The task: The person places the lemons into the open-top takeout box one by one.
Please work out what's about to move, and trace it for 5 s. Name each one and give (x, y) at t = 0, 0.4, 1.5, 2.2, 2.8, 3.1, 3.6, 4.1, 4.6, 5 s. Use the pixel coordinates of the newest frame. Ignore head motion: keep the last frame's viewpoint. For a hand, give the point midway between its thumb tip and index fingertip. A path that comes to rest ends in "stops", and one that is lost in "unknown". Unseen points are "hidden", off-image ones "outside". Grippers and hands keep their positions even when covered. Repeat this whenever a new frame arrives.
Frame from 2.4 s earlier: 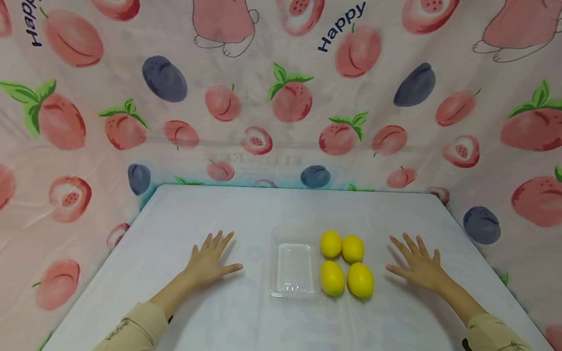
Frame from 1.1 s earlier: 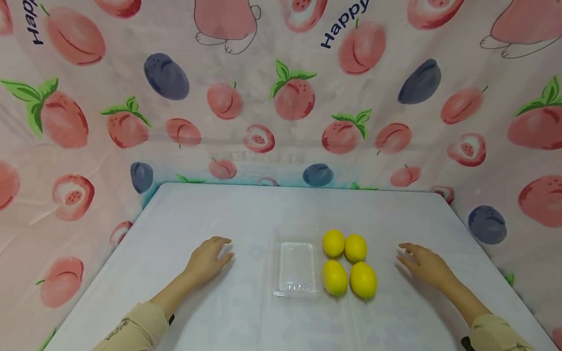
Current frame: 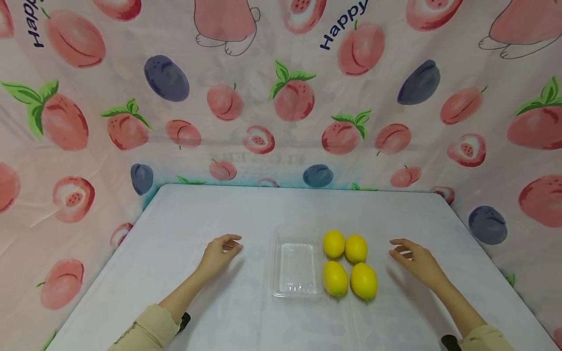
yellow lemon: (364, 281) (364, 281) (364, 281) (363, 282) (367, 275) (367, 265) (354, 253) (336, 243) (321, 239) (308, 236)
left hand: (243, 243) (254, 246) (277, 258) stops
right hand: (390, 248) (381, 255) (368, 261) (361, 268) (367, 261) (366, 253) (353, 241) (335, 232) (319, 227) (306, 225)

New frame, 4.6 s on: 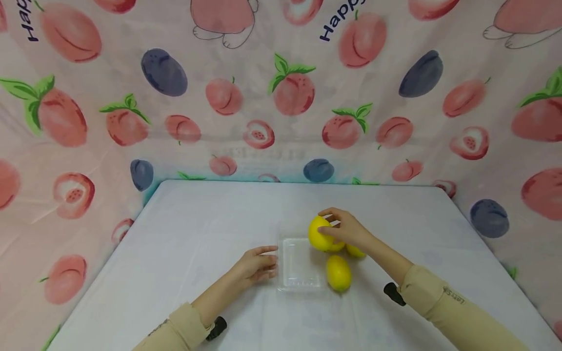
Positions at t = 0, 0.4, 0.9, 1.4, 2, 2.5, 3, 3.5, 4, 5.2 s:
yellow lemon: (321, 234) (308, 231) (298, 231) (297, 236) (292, 241) stops
right hand: (319, 223) (307, 220) (297, 220) (296, 224) (289, 231) (289, 233) (290, 233) (292, 231) (296, 228) (320, 232)

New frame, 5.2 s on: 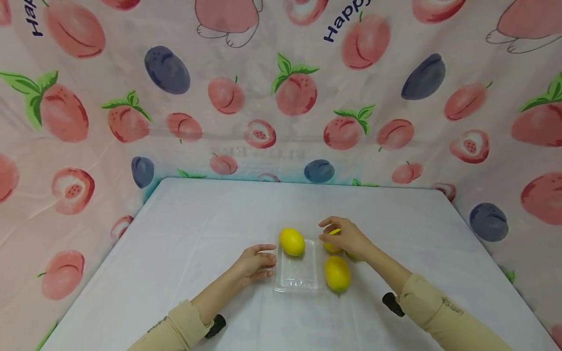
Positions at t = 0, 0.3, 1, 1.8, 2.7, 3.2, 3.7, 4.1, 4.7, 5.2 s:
yellow lemon: (337, 274) (337, 274) (337, 274) (338, 273) (337, 275) (342, 272) (344, 267) (343, 262) (341, 255) (335, 249)
right hand: (320, 233) (330, 237) (339, 253) (336, 259) (335, 263) (339, 261) (341, 257) (341, 252) (340, 246) (333, 240)

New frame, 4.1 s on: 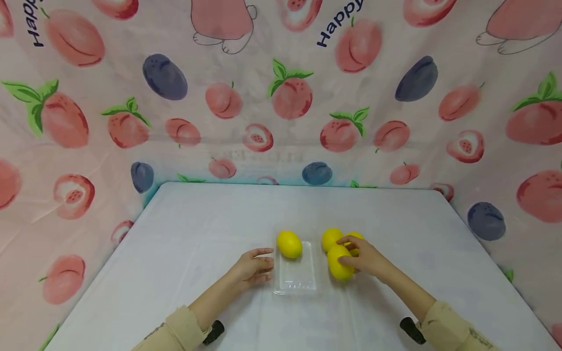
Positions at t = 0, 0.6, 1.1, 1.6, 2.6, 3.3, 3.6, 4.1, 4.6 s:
yellow lemon: (341, 262) (338, 256) (332, 250) (327, 246) (313, 240) (307, 241) (307, 243) stops
right hand: (338, 252) (337, 247) (330, 241) (324, 236) (309, 232) (302, 234) (301, 236) (299, 244) (301, 242)

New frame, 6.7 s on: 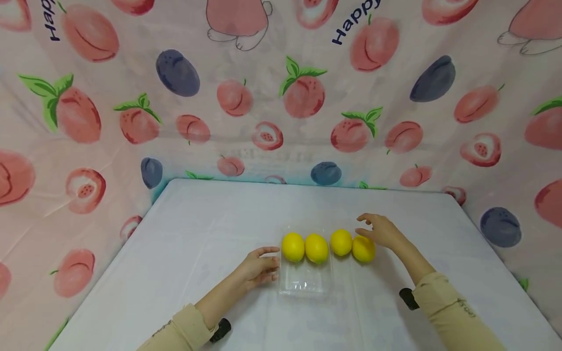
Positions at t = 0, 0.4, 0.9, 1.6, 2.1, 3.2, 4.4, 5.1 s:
yellow lemon: (364, 249) (364, 249) (364, 249) (365, 252) (370, 251) (369, 239) (336, 247) (319, 252)
right hand: (358, 226) (359, 230) (361, 235) (360, 241) (365, 241) (362, 230) (332, 236) (315, 243)

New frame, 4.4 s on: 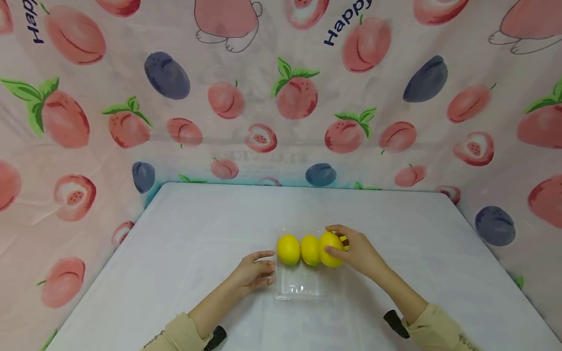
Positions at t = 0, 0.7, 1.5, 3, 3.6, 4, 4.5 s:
yellow lemon: (331, 250) (314, 255) (295, 272) (291, 278) stops
right hand: (327, 239) (310, 246) (288, 262) (287, 269) (300, 255) (309, 247) (326, 231)

